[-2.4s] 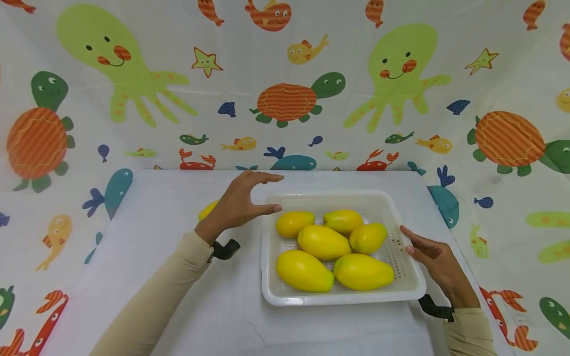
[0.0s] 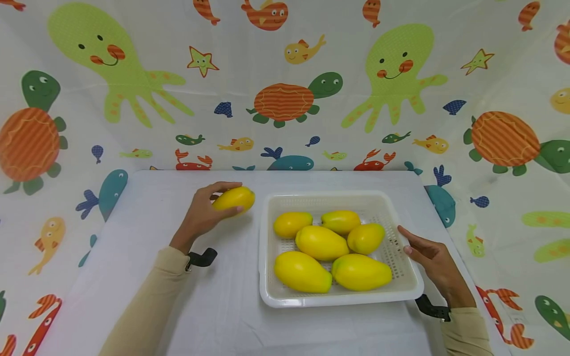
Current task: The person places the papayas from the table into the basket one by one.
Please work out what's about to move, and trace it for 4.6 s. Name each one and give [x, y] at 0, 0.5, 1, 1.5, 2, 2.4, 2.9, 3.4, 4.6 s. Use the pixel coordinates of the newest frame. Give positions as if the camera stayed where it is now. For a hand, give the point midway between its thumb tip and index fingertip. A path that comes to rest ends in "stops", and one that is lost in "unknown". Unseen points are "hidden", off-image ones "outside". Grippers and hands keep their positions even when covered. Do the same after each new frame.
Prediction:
yellow papaya: [233, 200] [267, 196] [300, 202] [317, 207] [323, 213] [322, 214] [318, 212] stops
left hand: [236, 195] [270, 192] [305, 199] [322, 205] [329, 212] [328, 213] [325, 211] [309, 206] [264, 237]

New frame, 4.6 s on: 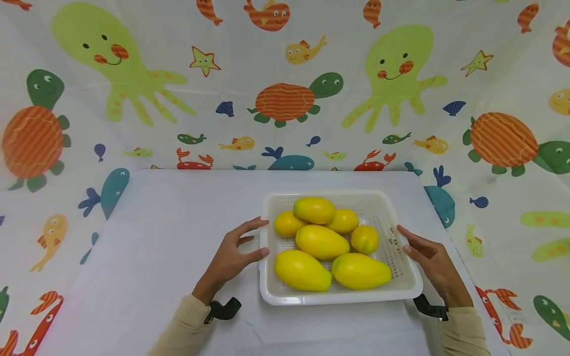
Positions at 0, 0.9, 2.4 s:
yellow papaya: [314, 210] [301, 208] [262, 209]
white plastic basket: [338, 245] [322, 243] [278, 244]
left hand: [264, 236] [253, 233] [209, 235]
right hand: [396, 237] [380, 232] [340, 234]

